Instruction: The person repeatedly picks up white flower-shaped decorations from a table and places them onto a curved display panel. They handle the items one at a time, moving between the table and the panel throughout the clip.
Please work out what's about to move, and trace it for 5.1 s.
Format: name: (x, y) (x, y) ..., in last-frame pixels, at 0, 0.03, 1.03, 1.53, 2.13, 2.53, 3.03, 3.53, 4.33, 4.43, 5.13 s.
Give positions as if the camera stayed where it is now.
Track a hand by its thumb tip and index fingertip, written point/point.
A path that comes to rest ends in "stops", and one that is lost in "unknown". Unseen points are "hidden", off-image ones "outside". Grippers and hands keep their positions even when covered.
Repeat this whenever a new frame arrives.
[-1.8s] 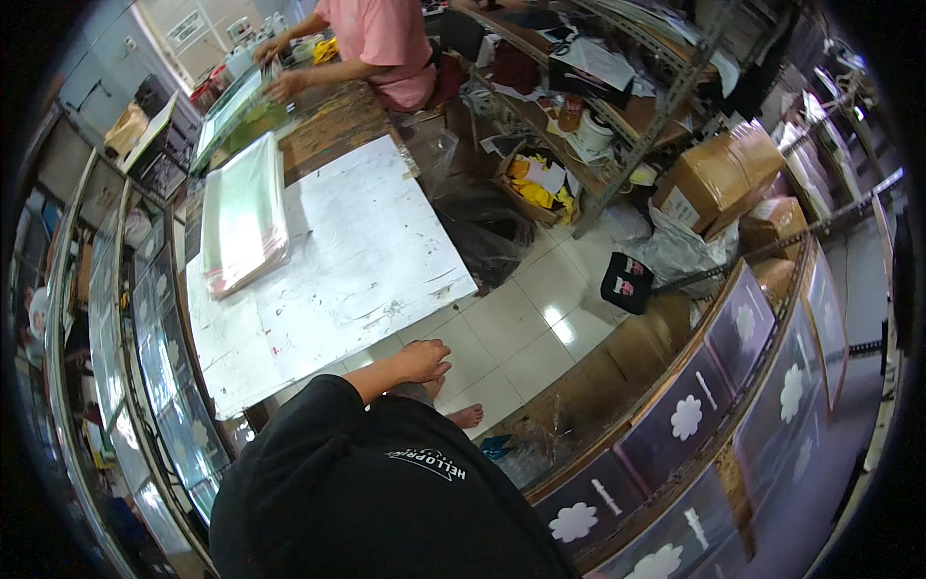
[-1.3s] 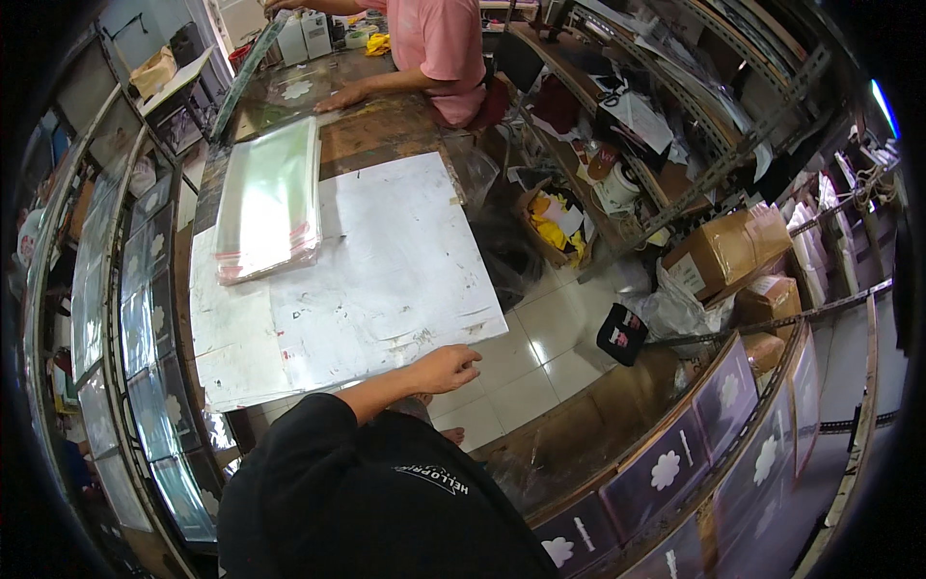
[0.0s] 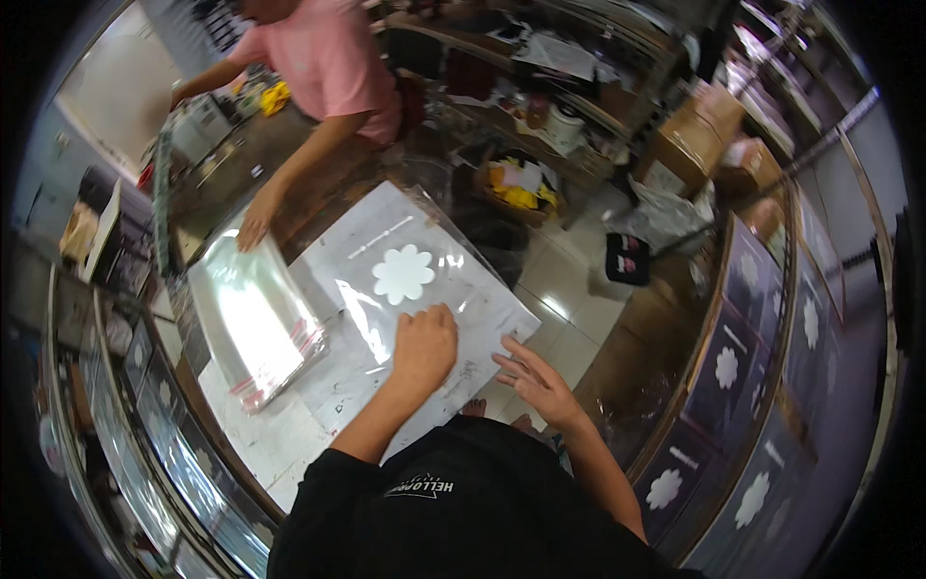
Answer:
clear plastic bag with white flower print: (404, 274) (420, 275) (791, 404) (746, 498) stops
left hand: (444, 324)/(438, 317) (458, 331)/(453, 320) (544, 375)/(558, 350) (550, 383)/(562, 363) (535, 389)/(546, 370) (534, 387)/(544, 369) (530, 385)/(542, 368) (524, 382)/(533, 362) (447, 368)/(425, 348) (449, 365)/(425, 348) (405, 346)/(377, 336)
right hand: (517, 385)/(512, 350) (516, 381)/(512, 346) (803, 488)/(812, 476) (717, 576)/(726, 572) (715, 571)/(723, 567) (718, 574)/(722, 577) (704, 571)/(702, 574) (739, 553)/(743, 555) (590, 381)/(587, 385) (590, 382)/(588, 385) (598, 355)/(595, 356)

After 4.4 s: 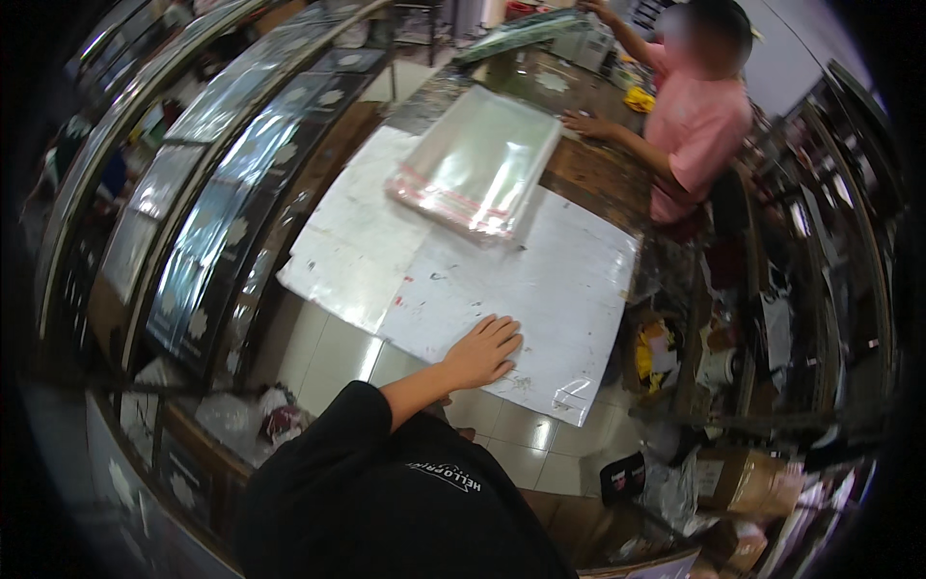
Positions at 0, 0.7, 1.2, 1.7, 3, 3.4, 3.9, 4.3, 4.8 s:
clear plastic bag with white flower print: (551, 81) (551, 81) (534, 161) (613, 334) hidden outside stops
left hand: (509, 364)/(518, 337) (516, 319)/(516, 291) (543, 237)/(545, 231) (646, 395)/(666, 371) (572, 430)/(571, 426) (552, 419)/(551, 416) (563, 436)/(559, 434) (542, 420)/(537, 418) (556, 439)/(553, 435)
right hand: (512, 494)/(508, 493) (538, 490)/(536, 489) (546, 491)/(542, 489) (609, 421)/(623, 404) unknown

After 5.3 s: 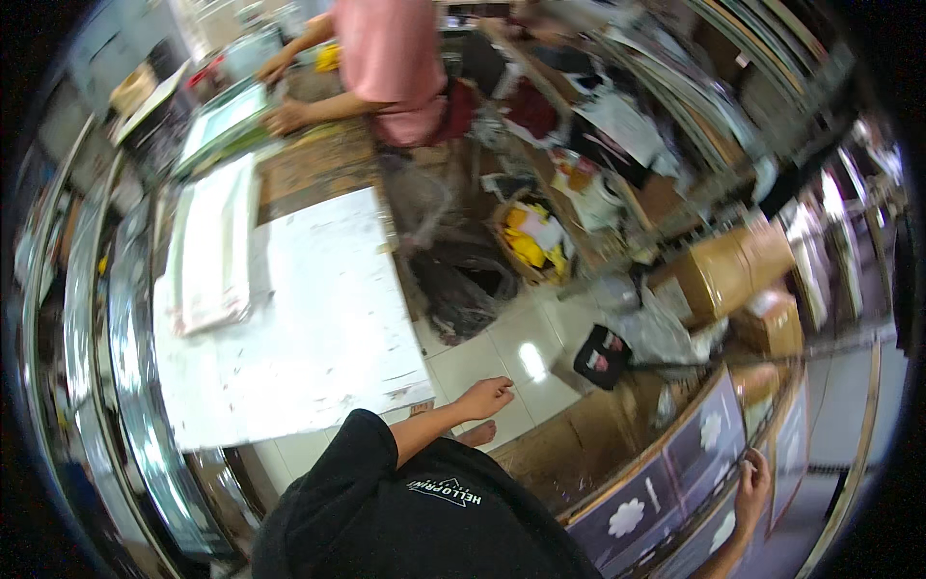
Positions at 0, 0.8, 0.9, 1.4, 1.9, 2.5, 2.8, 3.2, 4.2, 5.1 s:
clear plastic bag with white flower print: hidden (168, 148) (168, 148) (168, 148) (229, 206) (489, 285) (570, 338) (722, 408) (725, 523) (727, 524)
left hand: (511, 395)/(510, 384) (351, 345)/(337, 321) (352, 341)/(339, 318) (284, 272)/(256, 249) (269, 262)/(270, 255) (459, 342)/(458, 326) (514, 405)/(530, 366) (482, 363)/(493, 341) (497, 385)/(508, 369) (483, 385)/(497, 369)
right hand: (746, 468)/(751, 455) (499, 405)/(494, 404) (502, 411)/(498, 411) (502, 411)/(500, 409) (502, 412)/(500, 411) (455, 346)/(480, 317) (570, 355)/(572, 344) (771, 478)/(788, 456) outside outside

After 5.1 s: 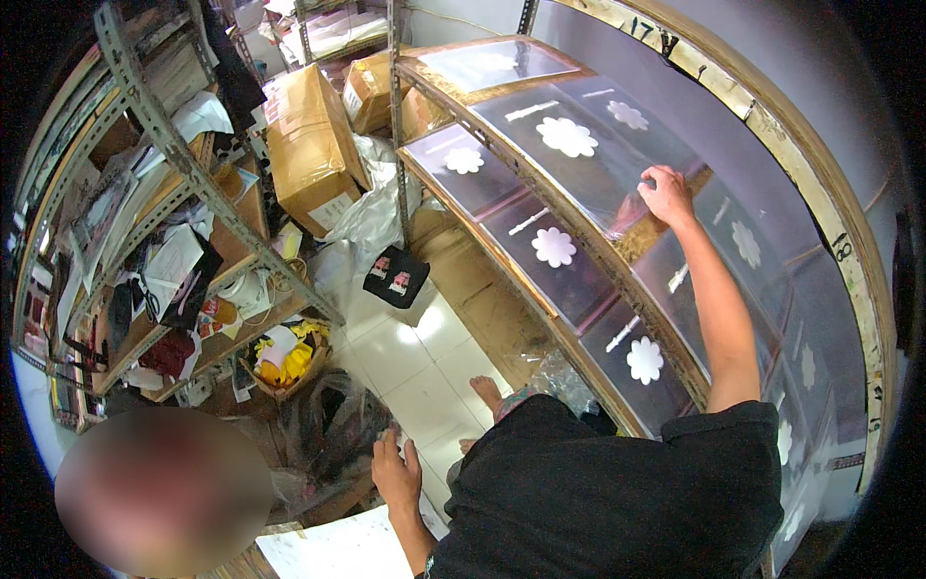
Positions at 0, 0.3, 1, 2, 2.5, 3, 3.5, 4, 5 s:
clear plastic bag with white flower print: hidden hidden hidden hidden hidden hidden outside (278, 413) (302, 216)
left hand: (408, 444)/(391, 432) (410, 452)/(391, 443) (391, 528)/(371, 545) (391, 540)/(377, 556) (387, 538)/(374, 554) outside outside (317, 432)/(315, 441) (341, 288)/(313, 280)
right hand: (643, 187)/(647, 175) (626, 174)/(629, 167) (413, 349)/(418, 350) (444, 348)/(446, 345) (394, 347)/(398, 346) (414, 359)/(412, 354) (403, 368)/(402, 367) (330, 454)/(294, 424) (335, 193)/(326, 182)

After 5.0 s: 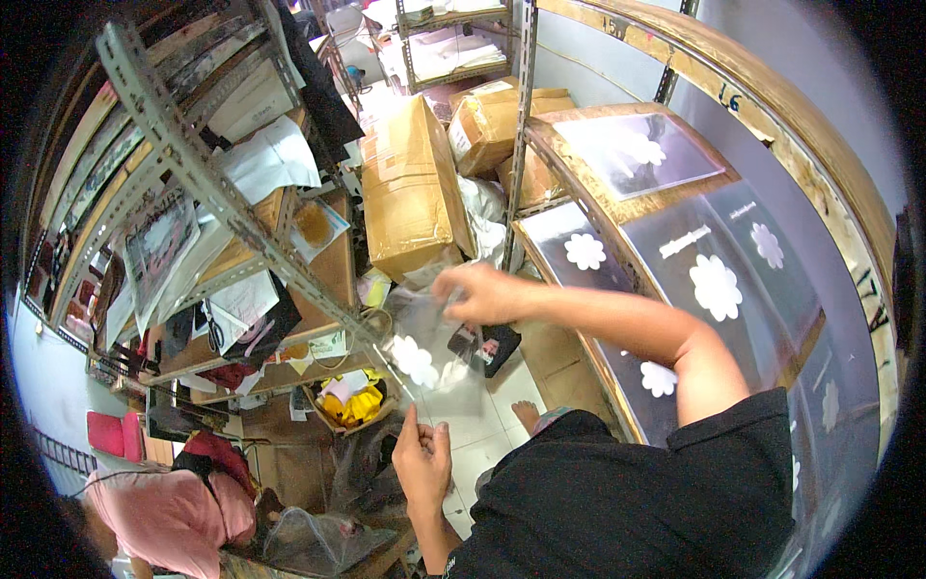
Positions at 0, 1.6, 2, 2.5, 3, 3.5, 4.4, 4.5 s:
clear plastic bag with white flower print: (414, 360) (649, 173) (647, 169) (621, 156) stops
left hand: (446, 426)/(414, 406) (475, 416)/(459, 412) (473, 418)/(457, 413) (468, 441)/(452, 437) (435, 559)/(419, 562) outside outside outside
right hand: (451, 314)/(440, 293) (692, 137)/(683, 133) (690, 122)/(685, 116) (522, 132)/(510, 129) (461, 419)/(460, 419) (486, 420)/(486, 418) (492, 433)/(492, 430) (503, 432)/(501, 428)

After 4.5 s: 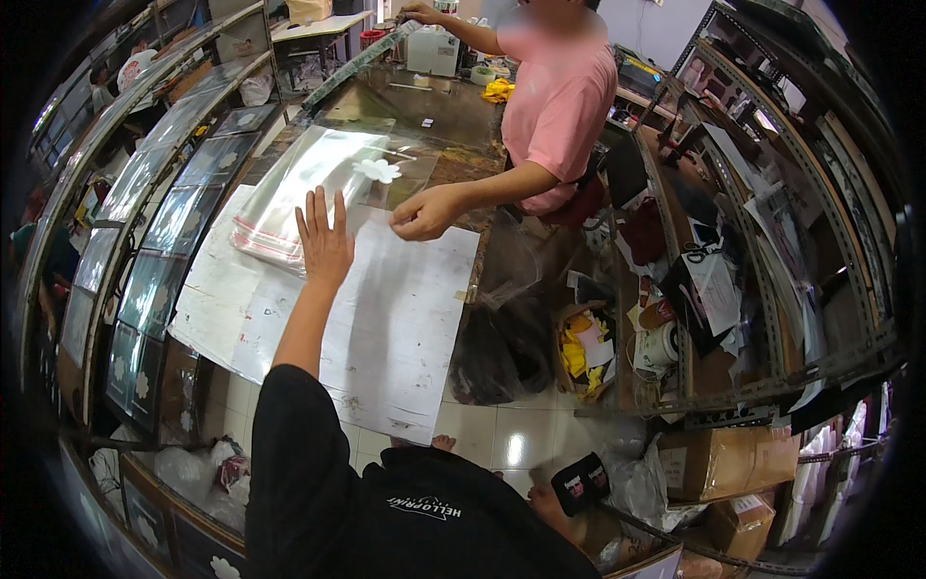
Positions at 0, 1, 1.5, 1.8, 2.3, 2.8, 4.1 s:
clear plastic bag with white flower print: (378, 171) (625, 439) (693, 507) (647, 565) outside outside outside
left hand: (349, 233)/(342, 196) (537, 459)/(556, 448) (512, 460)/(523, 450) (462, 457)/(464, 448) (453, 460)/(448, 452) (453, 460)/(449, 453) (472, 471)/(467, 464)
right hand: (529, 493)/(530, 491) (562, 438)/(559, 430) (640, 554)/(649, 544) outside outside outside outside

